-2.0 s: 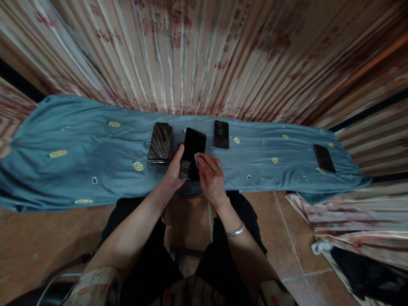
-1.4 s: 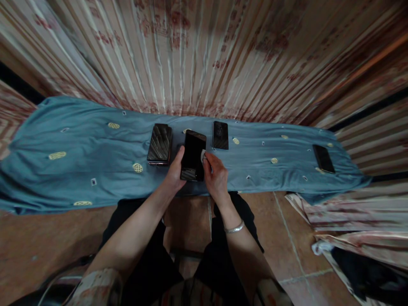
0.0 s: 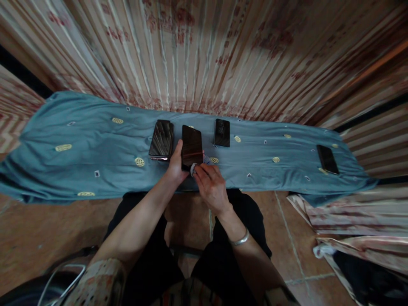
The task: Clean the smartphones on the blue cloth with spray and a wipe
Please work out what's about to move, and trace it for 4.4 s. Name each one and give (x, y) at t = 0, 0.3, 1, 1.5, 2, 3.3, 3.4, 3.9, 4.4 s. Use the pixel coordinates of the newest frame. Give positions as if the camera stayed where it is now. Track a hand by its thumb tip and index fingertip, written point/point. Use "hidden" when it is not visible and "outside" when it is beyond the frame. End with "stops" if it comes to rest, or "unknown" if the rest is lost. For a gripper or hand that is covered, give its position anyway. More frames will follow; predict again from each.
smartphone with dark blue back: (192, 147) (196, 149) (199, 152) (196, 158) (194, 161) (195, 158) (196, 158) (197, 157) (198, 155)
small white wipe: (193, 169) (190, 169) hidden hidden (194, 135) (206, 148) (207, 148) (211, 148) (210, 147)
left hand: (181, 139)/(199, 142) (185, 141)/(204, 146) (186, 141)/(203, 150) (188, 147)/(200, 145) (189, 147)/(200, 149) stops
right hand: (195, 174)/(190, 167) (192, 176)/(187, 168) (197, 166)/(186, 158) (196, 148)/(188, 141) (197, 137)/(190, 130) (207, 139)/(205, 140) (207, 138)/(206, 140) (211, 139)/(209, 141) (211, 141)/(209, 146)

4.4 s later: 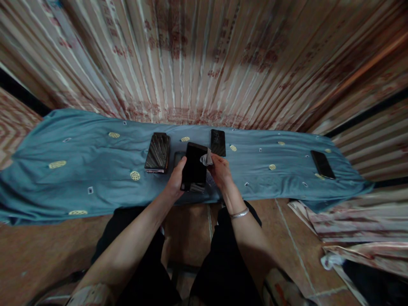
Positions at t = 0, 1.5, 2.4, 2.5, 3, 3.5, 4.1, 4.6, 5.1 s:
smartphone with dark blue back: (194, 167) (184, 155) (192, 156) (193, 157) (195, 159) (198, 165) (201, 174) stops
small white wipe: (207, 158) (198, 175) (189, 174) (184, 176) (185, 174) (193, 164) (202, 156) (205, 153) (209, 153)
left hand: (187, 156)/(196, 159) (173, 148)/(181, 145) (177, 147)/(200, 153) (177, 149)/(201, 155) (181, 151)/(201, 154) (189, 153)/(204, 156) (196, 161)/(207, 161) (196, 161)/(211, 167) (193, 160)/(209, 160)
right hand: (207, 152)/(205, 157) (198, 168)/(196, 173) (194, 178)/(186, 172) (190, 182)/(180, 175) (192, 179)/(180, 172) (198, 170)/(188, 161) (206, 161)/(198, 153) (210, 157)/(202, 150) (212, 157)/(205, 151)

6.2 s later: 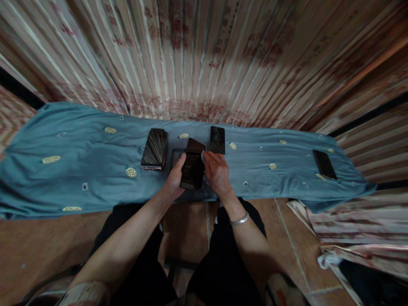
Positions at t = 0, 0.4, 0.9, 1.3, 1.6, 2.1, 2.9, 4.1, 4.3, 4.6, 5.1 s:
smartphone with dark blue back: (193, 164) (190, 161) (187, 159) (186, 157) (185, 156) (187, 157) (193, 163) (197, 169) (199, 172) (198, 172) (196, 170)
small white wipe: (203, 156) (199, 160) (196, 167) (193, 175) (190, 177) (190, 175) (198, 161) (205, 150) (204, 149) (201, 150) (196, 158)
left hand: (186, 155)/(199, 153) (183, 153)/(196, 154) (180, 149)/(193, 150) (177, 148)/(192, 149) (176, 145)/(191, 149) (179, 148)/(194, 152) (187, 154)/(197, 154) (192, 160)/(204, 158) (195, 161)/(205, 159) (194, 161)/(203, 157) (191, 159)/(201, 159)
right hand: (206, 159)/(199, 153) (202, 164)/(195, 158) (200, 171)/(192, 165) (197, 180)/(189, 173) (194, 183)/(185, 177) (194, 182)/(185, 174) (202, 166)/(194, 159) (208, 153)/(201, 149) (208, 153)/(200, 148) (205, 156)/(196, 149) (200, 163)/(191, 156)

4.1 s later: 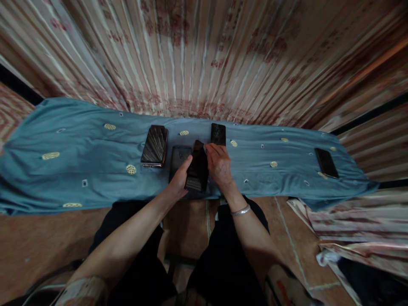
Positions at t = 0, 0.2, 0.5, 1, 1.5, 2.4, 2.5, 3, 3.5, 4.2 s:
small white wipe: (205, 147) (204, 146) (201, 148) (196, 155) (194, 158) (195, 156) (193, 157) (200, 150) (197, 151) (192, 159)
left hand: (192, 158)/(204, 155) (195, 159)/(205, 156) (194, 158)/(203, 155) (191, 157)/(201, 156) (191, 155)/(198, 158) (191, 157)/(202, 155) (190, 156)/(201, 155) (196, 160)/(206, 163) (191, 155)/(203, 157) (188, 151)/(202, 154)
right hand: (209, 151)/(201, 146) (208, 150)/(200, 145) (205, 153)/(196, 146) (200, 160)/(191, 153) (199, 163)/(189, 156) (199, 161)/(190, 154) (198, 163)/(189, 155) (203, 155)/(196, 148) (201, 156)/(193, 150) (196, 166)/(187, 157)

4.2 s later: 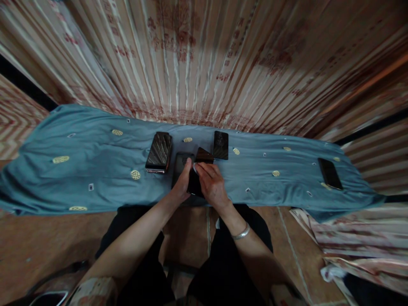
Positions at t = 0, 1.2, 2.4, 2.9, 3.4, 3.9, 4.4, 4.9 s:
smartphone with dark blue back: (199, 172) (195, 164) (193, 161) (195, 163) (188, 159) stops
small white wipe: (195, 167) (185, 178) (187, 177) (196, 170) (187, 178) (195, 171) stops
left hand: (192, 158)/(206, 161) (183, 152)/(202, 156) (181, 151)/(199, 152) (186, 150)/(202, 155) (180, 150)/(195, 150) (182, 152)/(198, 151) (180, 150)/(195, 149) (180, 151)/(194, 150)
right hand: (200, 174)/(191, 165) (190, 185)/(180, 176) (192, 184)/(182, 176) (200, 176)/(191, 168) (192, 185)/(182, 178) (199, 177)/(191, 170) stops

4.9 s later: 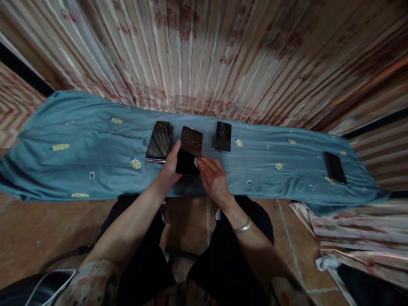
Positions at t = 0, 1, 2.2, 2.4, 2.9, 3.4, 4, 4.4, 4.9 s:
smartphone with dark blue back: (189, 150) (187, 147) (201, 158) (203, 160) (204, 161) (200, 166) (203, 170) stops
small white wipe: (196, 162) (191, 165) (218, 162) (218, 161) (213, 161) (208, 152) (209, 151) (214, 150) (213, 151)
left hand: (181, 141)/(195, 140) (177, 139)/(193, 138) (196, 148)/(198, 146) (199, 150)/(199, 144) (213, 159)/(209, 150) (202, 154)/(213, 155) (205, 156)/(215, 161) (204, 154)/(213, 158) (202, 155)/(214, 161)
right hand: (201, 167)/(192, 160) (197, 169)/(188, 163) (214, 153)/(214, 152) (216, 152)/(214, 152) (211, 155)/(209, 151) (211, 157)/(205, 148) (214, 156)/(205, 147) (217, 152)/(210, 145) (216, 153)/(209, 147)

